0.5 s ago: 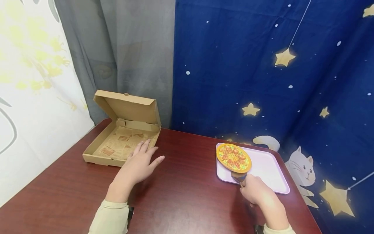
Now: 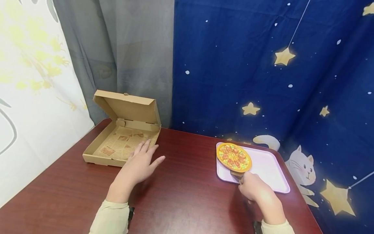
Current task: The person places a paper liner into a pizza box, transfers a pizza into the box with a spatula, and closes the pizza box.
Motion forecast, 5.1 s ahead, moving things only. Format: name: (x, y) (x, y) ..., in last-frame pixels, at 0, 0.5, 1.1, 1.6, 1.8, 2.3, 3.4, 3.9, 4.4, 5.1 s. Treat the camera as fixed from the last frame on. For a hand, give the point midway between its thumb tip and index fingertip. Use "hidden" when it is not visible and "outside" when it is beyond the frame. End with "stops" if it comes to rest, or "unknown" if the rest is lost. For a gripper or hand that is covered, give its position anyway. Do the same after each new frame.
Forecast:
toy pizza: (234, 157) (235, 158) (235, 158) (236, 158) (235, 157) (234, 157) (235, 152) (228, 149) (218, 146) (208, 146)
metal spatula with wooden handle: (238, 175) (237, 174) (240, 175) (244, 176) (243, 175) (243, 175) (246, 171) (240, 167) (233, 165) (223, 164)
left hand: (157, 151) (158, 152) (158, 153) (160, 153) (159, 153) (158, 153) (157, 154) (157, 153) (151, 151) (141, 150)
right hand: (238, 191) (238, 188) (239, 184) (246, 181) (245, 181) (244, 180) (248, 175) (243, 172) (235, 170) (226, 170)

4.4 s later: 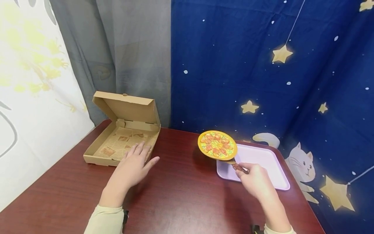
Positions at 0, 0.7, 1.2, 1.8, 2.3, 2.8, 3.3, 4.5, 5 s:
toy pizza: (217, 145) (207, 145) (200, 146) (196, 148) (189, 151) (179, 152) (170, 154) (159, 153) (154, 151)
metal spatula with wooden handle: (232, 163) (223, 163) (217, 164) (213, 165) (206, 166) (197, 168) (188, 168) (178, 165) (174, 163)
left hand: (150, 151) (141, 150) (135, 152) (127, 152) (122, 152) (114, 152) (107, 157) (91, 154) (92, 155)
right hand: (235, 168) (225, 169) (219, 169) (215, 172) (208, 174) (199, 175) (190, 174) (180, 172) (176, 169)

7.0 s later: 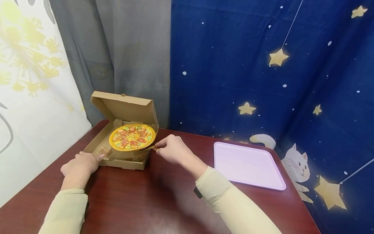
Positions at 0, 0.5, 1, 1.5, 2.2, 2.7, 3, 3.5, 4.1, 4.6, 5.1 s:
toy pizza: (132, 137) (132, 137) (130, 140) (132, 144) (129, 146) (131, 148) (131, 147) (132, 146) (133, 145) (132, 148) (133, 152)
metal spatula with wooden handle: (151, 148) (150, 147) (148, 148) (150, 150) (147, 149) (148, 149) (148, 149) (146, 148) (150, 146) (157, 149) (165, 155)
left hand: (88, 154) (89, 154) (91, 157) (96, 163) stops
right hand: (152, 150) (151, 148) (149, 150) (151, 152) (149, 150) (149, 146) (149, 144) (150, 139) (157, 137) (168, 142) (178, 149)

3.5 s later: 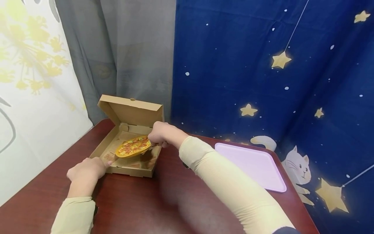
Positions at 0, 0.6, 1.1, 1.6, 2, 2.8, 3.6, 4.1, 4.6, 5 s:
metal spatula with wooden handle: (149, 148) (153, 147) (160, 149) (168, 156) (170, 157) (178, 158) (173, 163) (174, 163) (178, 163) (190, 156)
right hand: (153, 139) (161, 137) (172, 142) (182, 150) (182, 155) (194, 168) (187, 177) (188, 181) (190, 180) (201, 176)

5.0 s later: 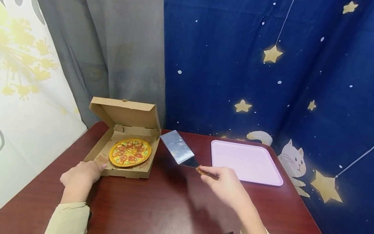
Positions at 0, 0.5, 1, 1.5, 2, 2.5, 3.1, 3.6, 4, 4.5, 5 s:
metal spatula with wooden handle: (183, 155) (198, 155) (206, 153) (216, 152) (220, 156) (224, 158) (224, 161) (223, 158) stops
right hand: (196, 174) (208, 174) (216, 172) (223, 171) (225, 172) (228, 173) (227, 175) (224, 170) (223, 171) (227, 167) (220, 161)

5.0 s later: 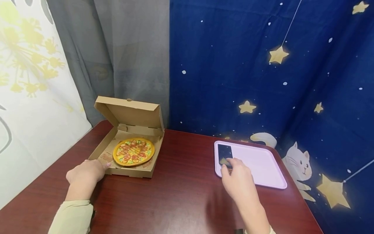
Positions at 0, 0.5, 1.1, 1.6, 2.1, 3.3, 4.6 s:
toy pizza: (134, 151) (134, 152) (137, 155) (139, 157) (144, 160) (152, 162) (163, 168)
cardboard pizza box: (127, 139) (127, 139) (130, 141) (134, 143) (139, 145) (148, 149) (161, 154)
left hand: (98, 164) (100, 165) (104, 168) (108, 172) (112, 175) (120, 178) (133, 184)
right hand: (224, 162) (204, 168) (190, 179) (185, 185) (174, 192) (167, 197) (174, 201)

